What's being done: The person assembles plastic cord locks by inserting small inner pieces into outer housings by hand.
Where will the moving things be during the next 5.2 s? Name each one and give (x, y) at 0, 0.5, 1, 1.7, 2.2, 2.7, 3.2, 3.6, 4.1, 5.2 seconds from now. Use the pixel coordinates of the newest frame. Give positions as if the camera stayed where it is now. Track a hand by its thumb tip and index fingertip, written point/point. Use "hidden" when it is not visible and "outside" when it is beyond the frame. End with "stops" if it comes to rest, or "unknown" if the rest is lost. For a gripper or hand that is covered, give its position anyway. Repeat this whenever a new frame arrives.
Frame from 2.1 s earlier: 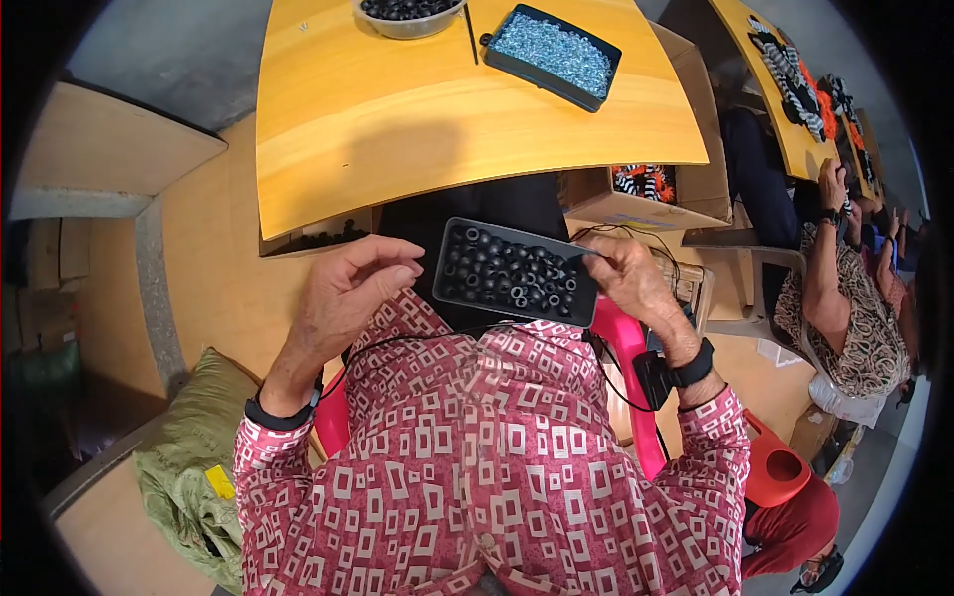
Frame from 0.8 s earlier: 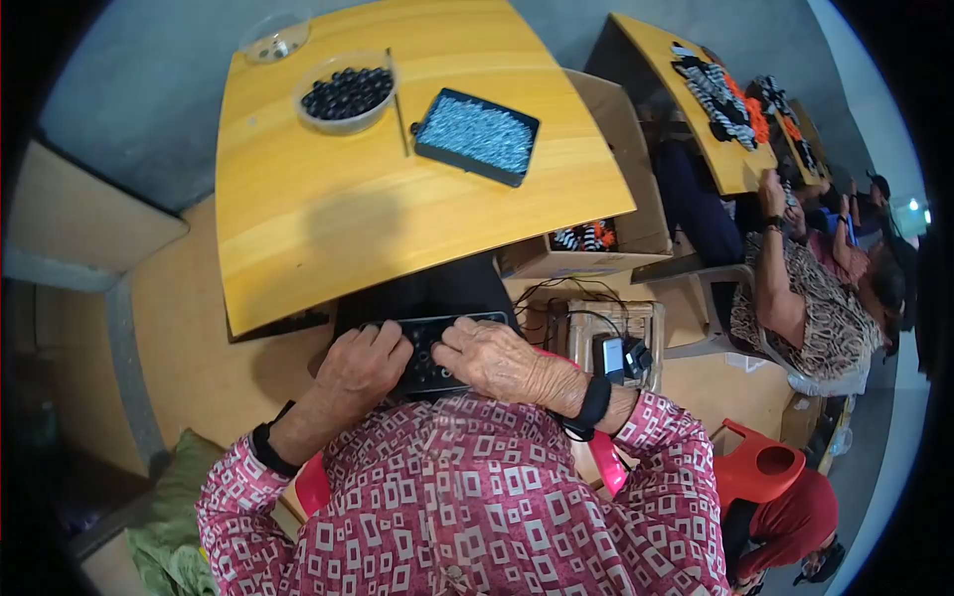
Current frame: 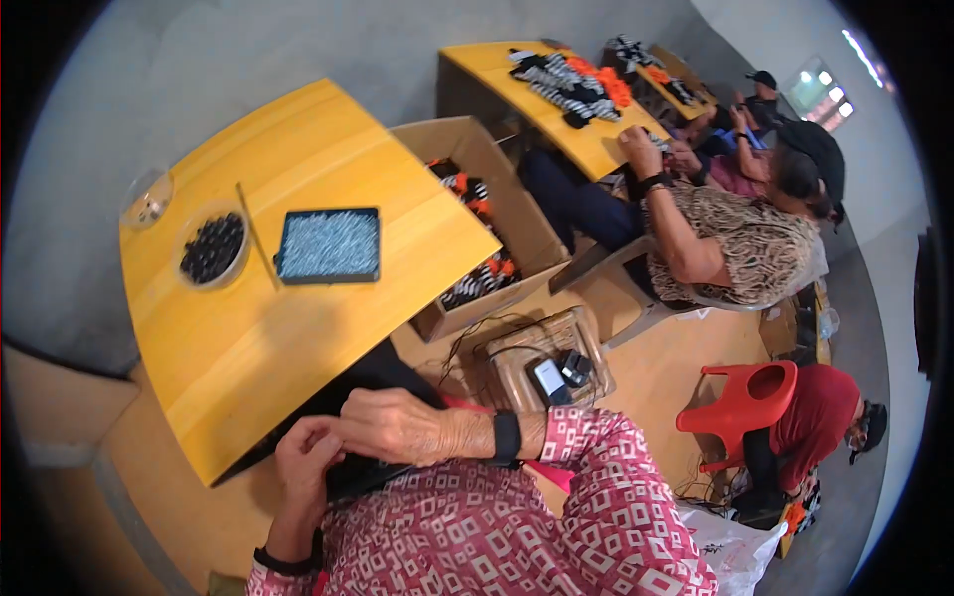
black rectangular tray of black cord lock parts: (362, 471) (362, 471) (362, 471) (362, 471) (362, 471) (362, 471) (362, 471) (362, 471) (362, 471) (378, 449)
round black cord lock housing: hidden (345, 422) (304, 423) (284, 397) (289, 372) (295, 349) (294, 341) (281, 352) (265, 382) (327, 490)
left hand: (334, 436)/(334, 424) (337, 431)/(335, 416) (293, 424)/(305, 415) (279, 402)/(280, 387) (289, 384)/(287, 361) (294, 362)/(294, 338) (291, 352)/(293, 334) (274, 359)/(274, 341) (254, 387)/(260, 370) (320, 490)/(318, 457)
right hand: (355, 445)/(346, 428) (634, 172)/(637, 150) (338, 233)/(325, 222) (322, 264)/(311, 258) (318, 264)/(310, 258) (317, 260)/(314, 253) (325, 240)/(324, 231) (385, 161)/(379, 158) (296, 205)/(294, 211) (426, 416)/(412, 392)

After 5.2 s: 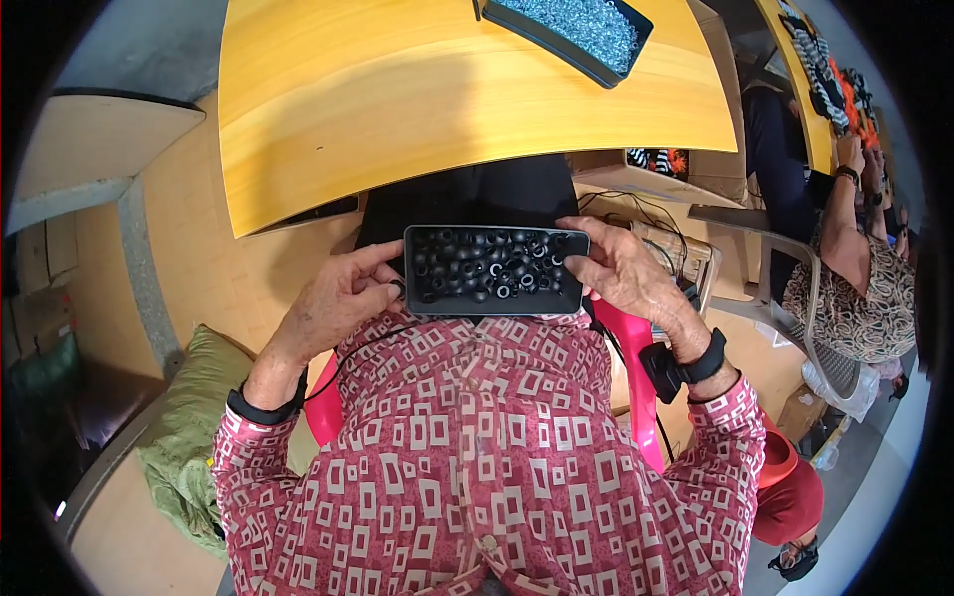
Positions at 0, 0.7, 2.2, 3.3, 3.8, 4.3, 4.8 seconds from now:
black rectangular tray of black cord lock parts: (495, 271) (502, 245) (499, 202) (493, 233) (491, 244) (476, 249) (493, 263)
round black cord lock housing: (400, 291) (400, 287) (410, 255) hidden hidden hidden hidden
left hand: (391, 288)/(409, 244) (393, 286)/(410, 233) (400, 261)/(394, 177) (411, 283)/(404, 215) (404, 286)/(417, 242) (398, 271)/(411, 229) (414, 285)/(425, 241)
right hand: (572, 266)/(565, 228) (586, 237)/(567, 212) (608, 224)/(603, 178) (592, 236)/(587, 191) (572, 242)/(564, 200) (507, 260)/(482, 230) (479, 239)/(471, 225)

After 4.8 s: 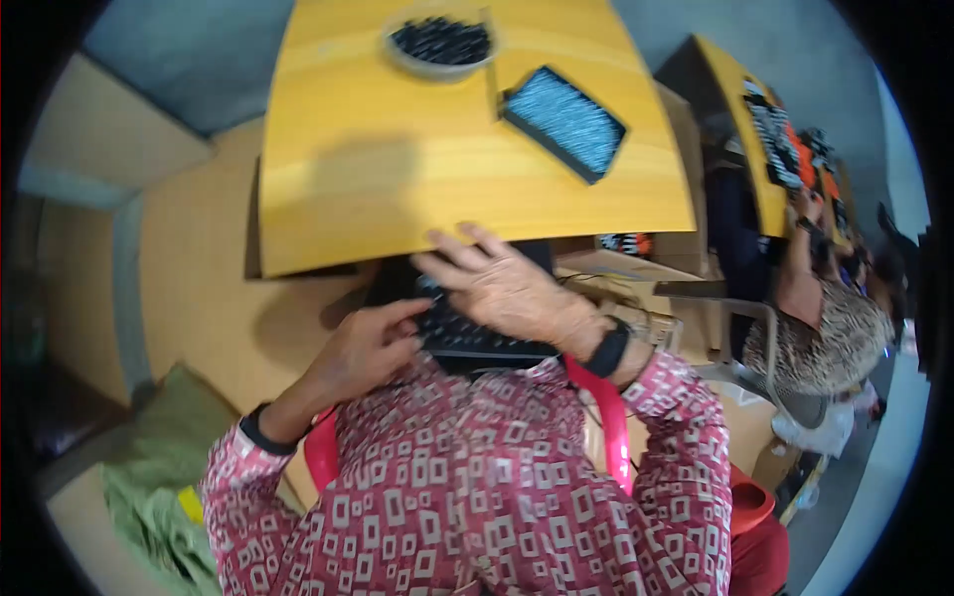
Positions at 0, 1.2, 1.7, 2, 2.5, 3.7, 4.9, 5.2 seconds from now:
round black cord lock housing: hidden hidden (494, 261) (514, 250) (478, 231) (472, 230) (533, 206) (531, 202)
small black cord lock plunger: hidden hidden (520, 251) (547, 239) (526, 199) (512, 170) stops
left hand: (412, 346)/(422, 309) (452, 280)/(464, 259) (486, 273)/(495, 244) (512, 267)/(517, 232) (475, 240)/(479, 216) (469, 237)/(476, 218) (528, 221)/(537, 191) (508, 195)/(544, 200)
right hand: (470, 310)/(463, 298) (499, 281)/(502, 267) (522, 264)/(522, 243) (542, 258)/(544, 230) (529, 215)/(530, 201) (553, 136)/(551, 124) (580, 211)/(576, 195) (593, 219)/(586, 204)

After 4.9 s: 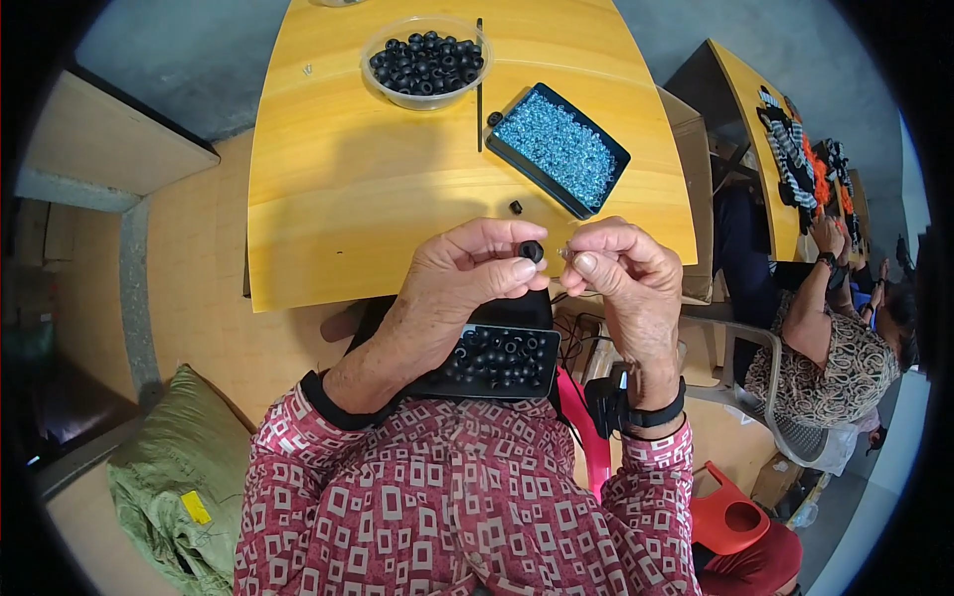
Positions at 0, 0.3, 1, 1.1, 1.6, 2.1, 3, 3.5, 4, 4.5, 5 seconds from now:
round black cord lock housing: (531, 252) (529, 248) (542, 281) (538, 284) (535, 281) (536, 287) (534, 300) (533, 298) (535, 301) (527, 298) (513, 303)
tiny silvery-blue metal spring: (568, 255) (573, 263) (551, 289) (549, 291) (544, 288) hidden hidden hidden (541, 303) (528, 298) (516, 293)
left hand: (524, 268)/(537, 235) (505, 242)/(544, 244) (533, 290)/(533, 273) (532, 290)/(533, 277) (525, 290)/(533, 267) (520, 295)/(529, 267) (519, 302)/(528, 278) (517, 303)/(523, 281) (518, 307)/(523, 283) (508, 301)/(521, 282) (497, 302)/(508, 288)
right hand: (579, 259)/(577, 241) (591, 267)/(586, 250) (556, 303)/(558, 273) (554, 307)/(557, 276) (551, 302)/(555, 278) (551, 308)/(562, 292) (553, 309)/(556, 296) (547, 314)/(554, 302) (555, 315)/(566, 299) (535, 335)/(536, 303) (530, 331)/(526, 302)

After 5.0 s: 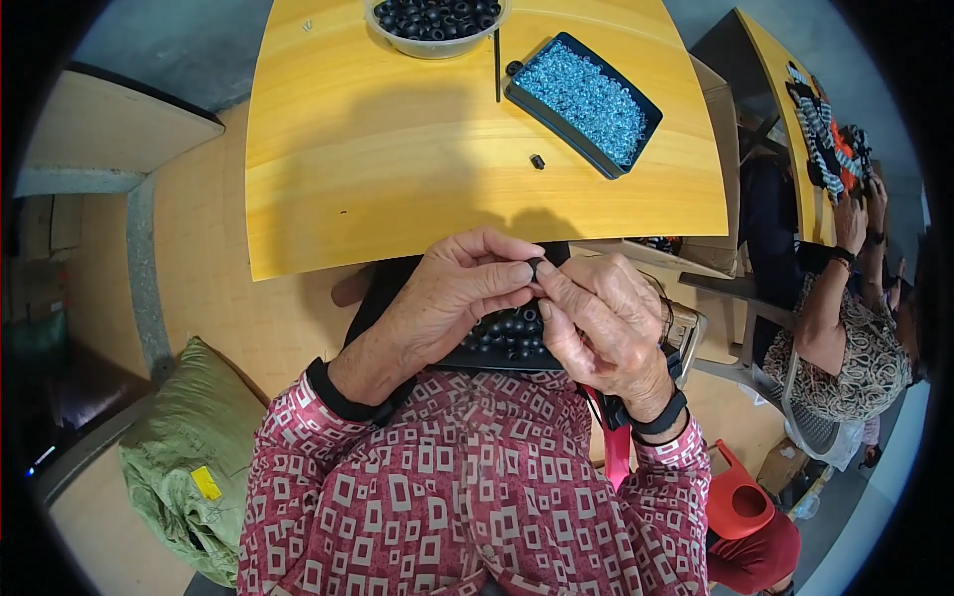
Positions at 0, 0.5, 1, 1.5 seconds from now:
round black cord lock housing: (537, 268) (523, 250) (529, 253) (545, 261)
small black cord lock plunger: (537, 162) (549, 191) (563, 225) (570, 264)
left hand: (519, 267)/(531, 251) (501, 249)/(517, 228) (516, 263)/(525, 235) (531, 274)/(540, 243)
right hand: (555, 300)/(553, 268) (551, 182)/(544, 154) (571, 233)/(565, 208) (581, 280)/(582, 249)

